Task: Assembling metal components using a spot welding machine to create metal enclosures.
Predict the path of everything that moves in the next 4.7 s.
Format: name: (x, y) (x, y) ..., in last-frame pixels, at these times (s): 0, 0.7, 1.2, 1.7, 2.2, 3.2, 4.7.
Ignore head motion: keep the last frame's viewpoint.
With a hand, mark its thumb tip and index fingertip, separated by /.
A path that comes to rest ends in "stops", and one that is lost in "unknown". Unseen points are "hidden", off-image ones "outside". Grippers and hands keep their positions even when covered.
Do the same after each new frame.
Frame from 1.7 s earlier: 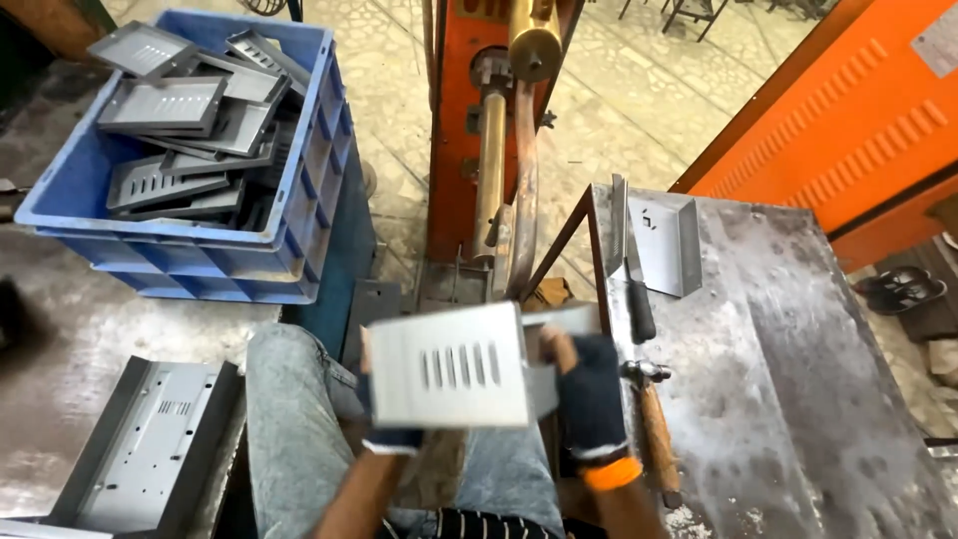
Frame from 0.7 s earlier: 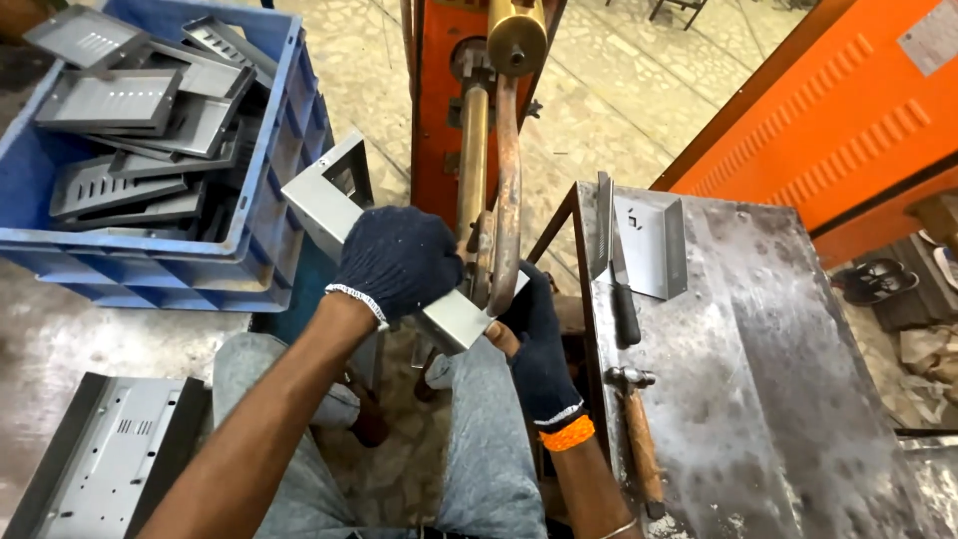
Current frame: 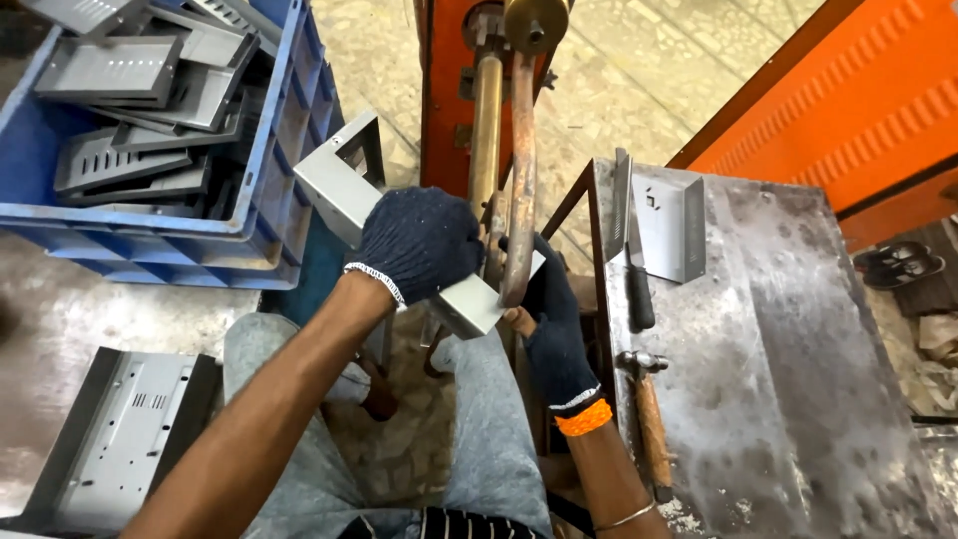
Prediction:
grey metal enclosure with vented side: (412, 247) (425, 258) (427, 263) (616, 483) (826, 463) hidden hidden
bent perforated metal chassis: (129, 434) (129, 434) (129, 434) hidden hidden (98, 429) (688, 178)
small slotted metal side panel: (108, 69) (108, 69) (108, 69) (108, 69) (108, 69) (108, 69) (328, 242)
left hand: (472, 249)/(457, 249) (484, 235)/(466, 238) (483, 255)/(466, 258) (708, 491)/(689, 486) (629, 415)/(624, 405) (123, 441)/(115, 430) (323, 253)/(350, 248)
right hand: (500, 308)/(528, 237) (568, 258)/(534, 221) (573, 274)/(533, 249) (772, 418)/(732, 444) (727, 460)/(768, 440) (165, 423)/(110, 382) (611, 359)/(599, 327)

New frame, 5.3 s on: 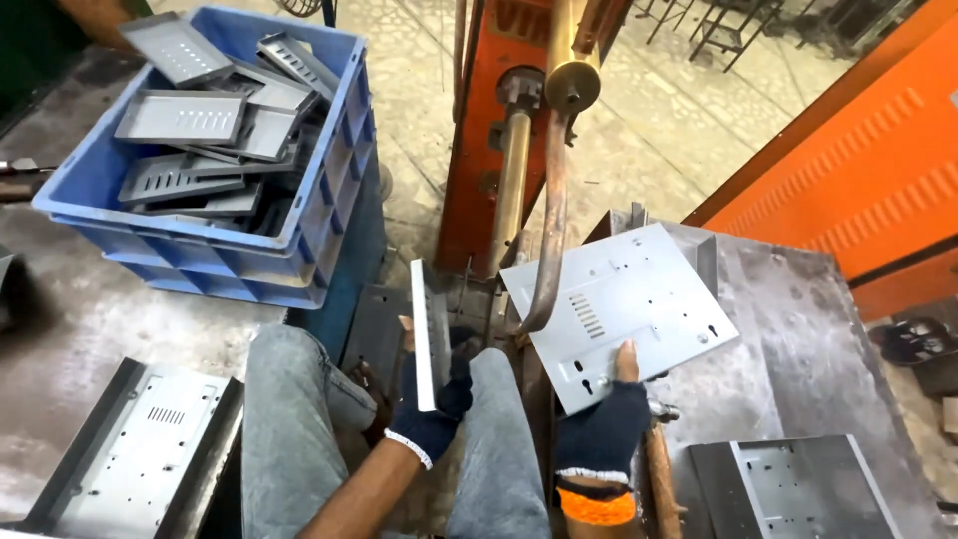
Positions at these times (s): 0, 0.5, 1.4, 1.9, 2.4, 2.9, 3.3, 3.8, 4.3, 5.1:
bent perforated metal chassis: (621, 314) (571, 330) (582, 305) (584, 255) (587, 261) (587, 270) (583, 313) (606, 279) (594, 281) (555, 250)
small slotted metal side panel: (430, 332) (453, 355) (475, 329) (486, 267) (487, 273) (487, 293) (536, 390) (543, 367) (551, 375) (558, 351)
left hand: (411, 325)/(468, 333) (429, 334)/(465, 356) (498, 378)/(457, 285) (514, 354)/(473, 235) (509, 354)/(474, 243) (461, 313)/(471, 249) (474, 320)/(501, 288) (486, 300)/(515, 288) (488, 320)/(512, 300) (514, 345)/(477, 288)
right hand: (631, 348)/(617, 323) (572, 374)/(576, 350) (563, 361)/(573, 326) (559, 304)/(568, 274) (558, 310)/(560, 278) (573, 318)/(578, 284) (622, 349)/(611, 316) (627, 326)/(620, 300) (636, 318)/(627, 291) (606, 275)/(586, 266)

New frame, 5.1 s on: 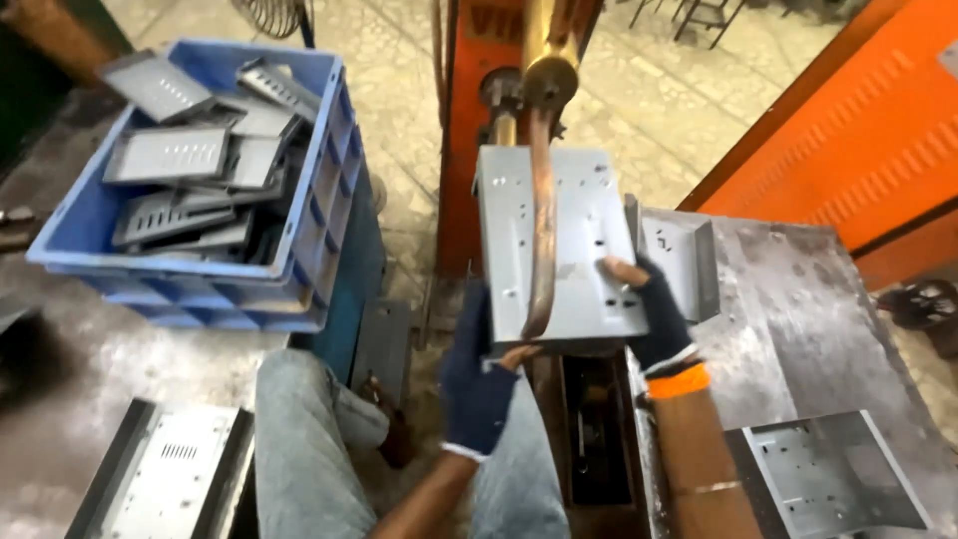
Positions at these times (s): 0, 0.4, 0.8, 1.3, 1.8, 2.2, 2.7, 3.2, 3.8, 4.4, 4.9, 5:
bent perforated metal chassis: (557, 247) (534, 257) (515, 248) (483, 252) (567, 289) (565, 339) (605, 309) (601, 303) (594, 284) (537, 396) (438, 314) (441, 298)
small slotted metal side panel: (569, 347) (525, 359) (502, 351) (455, 346) (520, 361) (504, 334) (510, 313) (503, 310) (499, 303) (466, 399) (547, 332) (551, 320)
left hand: (525, 345)/(481, 292) (477, 344)/(455, 287) (450, 354)/(430, 298) (416, 336)/(403, 294) (502, 343)/(456, 290) (510, 317)/(486, 255) (525, 346)/(502, 258) (515, 342)/(496, 258) (460, 278)/(503, 264) (385, 367)/(430, 349) (496, 292)/(458, 313) (498, 281)/(457, 298)
right hand: (610, 267)/(590, 260) (591, 279)/(577, 267) (573, 277)/(559, 259) (557, 288)/(543, 271) (605, 317)/(598, 297) (558, 291)/(564, 306) (556, 288)/(569, 315) (555, 299)/(567, 315) (560, 295)/(561, 283) (555, 379)/(554, 407) (545, 354)/(564, 296) (535, 344)/(561, 280)

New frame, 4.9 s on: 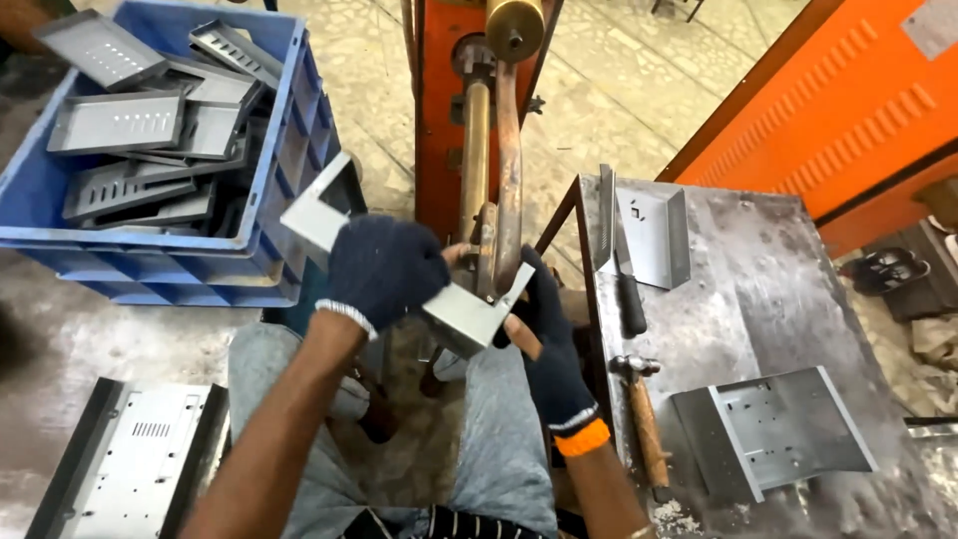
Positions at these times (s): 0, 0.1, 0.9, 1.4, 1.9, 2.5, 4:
bent perforated metal chassis: (401, 277) (405, 257) (395, 257) (404, 229) (407, 233) (577, 432) hidden
bent perforated metal chassis: (132, 457) (132, 457) (132, 457) (132, 457) (132, 457) (132, 457) (81, 477)
small slotted metal side panel: (513, 292) (517, 281) (512, 286) (515, 251) (517, 258) (671, 426) hidden
left hand: (461, 253)/(423, 276) (463, 242)/(422, 261) (448, 253)/(429, 260) (448, 223)/(434, 228) (449, 237)/(438, 237) (629, 422)/(612, 426) (156, 477)/(155, 468)
right hand: (510, 313)/(530, 257) (500, 303)/(527, 240) (483, 319)/(510, 257) (532, 251)/(505, 232) (544, 253)/(510, 244) (696, 352)/(658, 379) (213, 495)/(214, 478)

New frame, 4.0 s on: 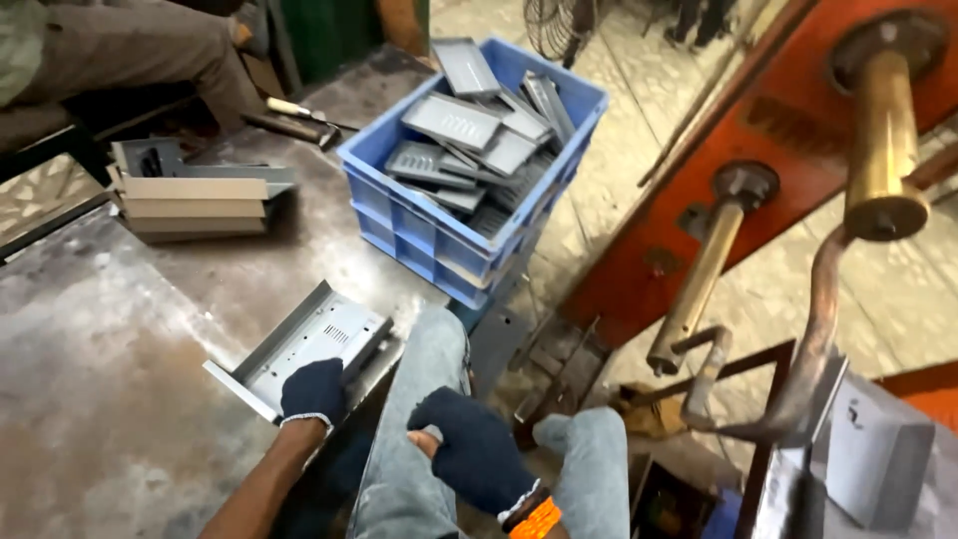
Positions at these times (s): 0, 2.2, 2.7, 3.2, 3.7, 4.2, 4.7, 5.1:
bent perforated metal chassis: (307, 352) hidden hidden (770, 454) (847, 438) (860, 419) (867, 418) (874, 419)
small slotted metal side panel: (451, 121) (565, 390) (605, 431) (618, 404) (663, 389) (688, 369) (689, 361) (698, 361)
left hand: (337, 382)/(338, 375) (596, 370)/(602, 368) (590, 394)/(613, 415) (627, 368)/(649, 382) (685, 477)/(658, 344) (706, 470)/(679, 326) (703, 459)/(679, 326) (703, 458)/(679, 325)

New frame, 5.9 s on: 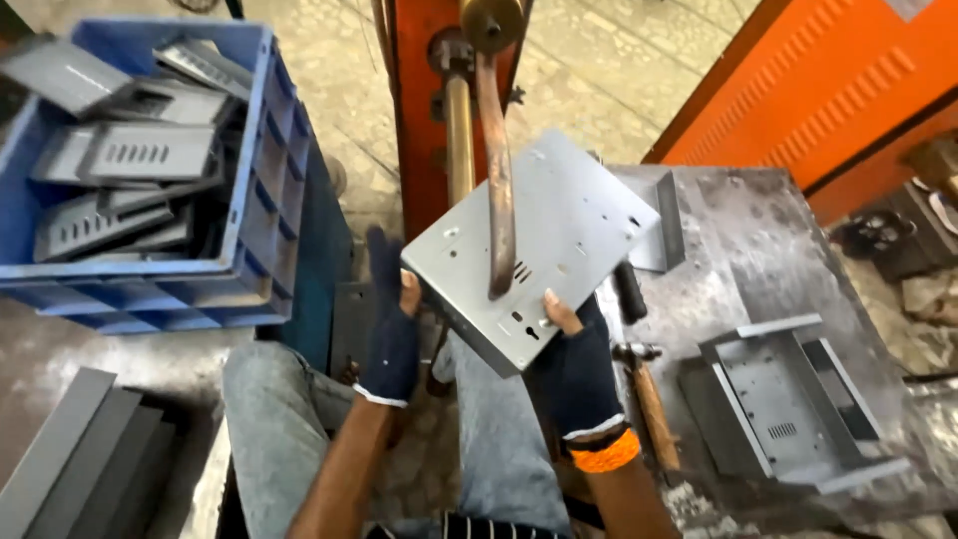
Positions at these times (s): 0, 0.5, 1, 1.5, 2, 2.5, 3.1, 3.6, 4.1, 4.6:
bent perforated metal chassis: (531, 252) (554, 259) (555, 243) (557, 244) (529, 217) (517, 206) (472, 219) (449, 225) (466, 208) (509, 343)
small slotted metal side panel: (457, 322) (527, 349) (525, 336) (533, 344) (553, 311) (532, 306) (472, 322) (437, 327) (450, 309) (495, 362)
left hand: (406, 280)/(406, 238) (452, 304)/(477, 284) (453, 287)/(480, 272) (455, 296)/(482, 283) (510, 317)/(475, 262) (482, 308)/(443, 257) (412, 328)/(387, 274) (385, 317)/(365, 274) (404, 295)/(384, 256) (476, 289)/(442, 252)
right hand: (550, 296)/(552, 255) (598, 278)/(583, 253) (596, 270)/(588, 246) (595, 271)/(588, 243) (579, 220)/(560, 212) (566, 215)/(550, 205) (519, 237)/(504, 219) (517, 242)/(501, 225) (536, 234)/(518, 226) (543, 283)/(549, 272)

